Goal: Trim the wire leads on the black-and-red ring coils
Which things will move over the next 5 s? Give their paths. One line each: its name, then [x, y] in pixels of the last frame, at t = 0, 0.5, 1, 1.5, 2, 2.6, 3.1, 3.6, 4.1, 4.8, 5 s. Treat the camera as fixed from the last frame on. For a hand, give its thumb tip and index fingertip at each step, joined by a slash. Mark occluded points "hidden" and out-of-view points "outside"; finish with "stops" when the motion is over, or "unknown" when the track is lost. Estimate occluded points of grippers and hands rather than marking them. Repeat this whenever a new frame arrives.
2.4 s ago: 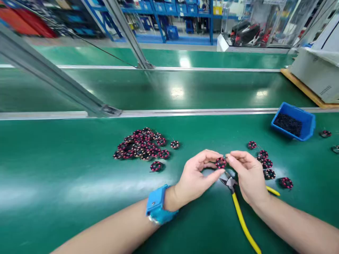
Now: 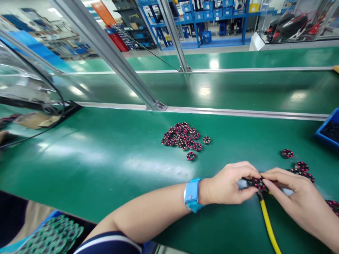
black-and-red ring coil: [259, 183] [256, 179] [221, 154] [205, 146] stops
black-and-red ring coil: [287, 154] [287, 154] [287, 154] [287, 154] [256, 156] [251, 162] [252, 165] stops
left hand: [256, 191]/[263, 183] [255, 186]/[261, 179] [224, 160]/[227, 152] [280, 157]/[287, 142] [262, 166]/[256, 155] [259, 172]/[252, 161] [260, 176]/[252, 166] [261, 176]/[252, 167] [262, 177]/[252, 168] [262, 177]/[254, 169] [261, 177]/[255, 168]
right hand: [263, 182]/[255, 182] [264, 180]/[255, 184] [265, 176]/[256, 161] [337, 132]/[336, 129] [338, 133]/[330, 128] [273, 157]/[273, 152] [263, 163]/[266, 159] [262, 163]/[264, 160] [263, 163]/[264, 160] [260, 164]/[261, 161] [264, 166]/[260, 163]

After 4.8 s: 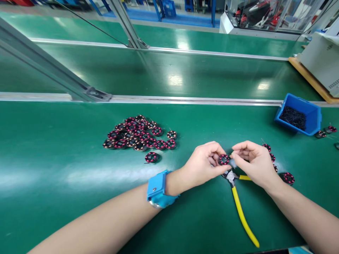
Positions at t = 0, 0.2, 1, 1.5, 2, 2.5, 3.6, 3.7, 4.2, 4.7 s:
black-and-red ring coil: [224, 160] [224, 160] [228, 163] [228, 164] [230, 166] [231, 162] [229, 166] stops
left hand: [233, 168]/[225, 161] [232, 168]/[227, 160] [234, 174]/[225, 159] [232, 172]/[228, 158] [231, 175]/[233, 163] [225, 166]/[230, 167] [232, 166]/[228, 165] [233, 167]/[228, 164] [231, 168]/[229, 163] [228, 168]/[232, 168]
right hand: [231, 156]/[232, 152] [235, 157]/[231, 154] [234, 162]/[229, 165] [235, 165]/[226, 164] [231, 168]/[230, 160] [232, 168]/[231, 164] [230, 169]/[229, 164] [230, 168]/[230, 163] [229, 168]/[230, 163] [227, 167]/[231, 163]

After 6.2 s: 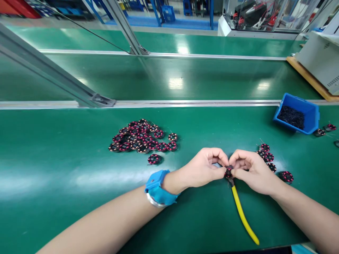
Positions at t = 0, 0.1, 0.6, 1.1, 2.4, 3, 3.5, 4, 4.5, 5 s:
black-and-red ring coil: [229, 171] [230, 171] [226, 155] [227, 161] [215, 150] [217, 152] [217, 153] [217, 154] [218, 155] [219, 158]
yellow-handled wire cutters: [234, 186] [234, 186] [234, 186] [234, 186] [239, 183] [245, 162] [243, 164] [243, 164] [245, 164] [246, 164]
left hand: [232, 176]/[228, 169] [232, 178]/[229, 167] [232, 167]/[229, 152] [237, 171]/[227, 159] [228, 154]/[224, 147] [228, 159]/[227, 151] [229, 160]/[229, 152] [229, 161]/[229, 152] [230, 163]/[230, 153] [232, 166]/[228, 154]
right hand: [232, 173]/[231, 169] [231, 172]/[231, 166] [246, 141]/[236, 141] [240, 142]/[242, 151] [261, 211]/[247, 181] [249, 173]/[236, 165] [250, 176]/[238, 169] [250, 176]/[242, 176] [249, 175]/[243, 177] [248, 172]/[238, 169]

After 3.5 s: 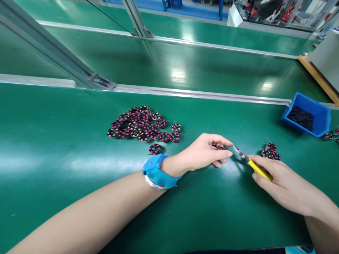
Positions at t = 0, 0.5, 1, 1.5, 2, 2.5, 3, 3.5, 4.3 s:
black-and-red ring coil: [221, 148] [221, 149] [223, 150] [224, 153] [222, 153] [222, 157] [223, 158] [224, 162] [223, 162]
yellow-handled wire cutters: [249, 162] [249, 162] [252, 161] [253, 161] [255, 166] [254, 170] [255, 171] [256, 168] [252, 172]
left hand: [234, 156]/[233, 148] [235, 157]/[234, 148] [236, 159]/[235, 149] [239, 162]/[233, 150] [236, 164]/[231, 155] [237, 170]/[235, 161] [237, 172]/[236, 162] [236, 177]/[236, 165] [235, 177]/[235, 168]
right hand: [255, 174]/[242, 166] [255, 174]/[246, 174] [254, 173]/[247, 175] [254, 170]/[242, 166] [255, 176]/[258, 185] [258, 182]/[260, 192] [258, 181]/[264, 192] [259, 180]/[261, 188] [256, 184]/[256, 192]

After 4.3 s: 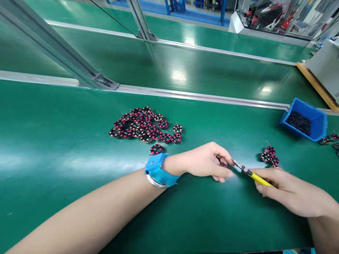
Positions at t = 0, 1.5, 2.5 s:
black-and-red ring coil: [223, 164] [226, 155] [230, 158]
yellow-handled wire cutters: [252, 174] [239, 189] [239, 189]
left hand: [235, 179]/[235, 170] [226, 155]/[227, 155] [234, 163]/[229, 158]
right hand: [255, 187]/[256, 195] [245, 178]/[244, 161] [239, 157]/[236, 153]

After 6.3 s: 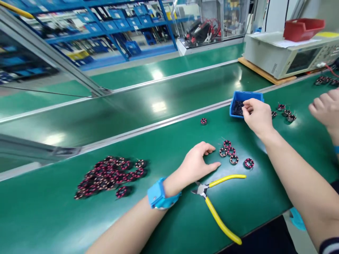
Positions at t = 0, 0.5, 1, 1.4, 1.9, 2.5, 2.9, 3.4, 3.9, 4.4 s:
black-and-red ring coil: [223, 152] [219, 148] [170, 165] [173, 166] [173, 169] [175, 167] [175, 167] [175, 168] [174, 169] [174, 170]
left hand: [219, 163]/[216, 152] [223, 155]/[222, 149] [189, 168]/[187, 158] [192, 169]/[188, 160] [195, 170]/[186, 164] [195, 170]/[189, 163] [195, 170]/[188, 164] [195, 171]/[188, 165] [195, 171]/[187, 165] [196, 173]/[188, 167]
right hand: [245, 110]/[242, 107] [239, 116]/[237, 113] [184, 165]/[191, 159] [187, 162]/[195, 156] [186, 163]/[194, 157] [189, 160]/[196, 156] [190, 161]/[196, 156] [190, 160]/[197, 155] [193, 164]/[193, 161] [196, 167]/[192, 168]

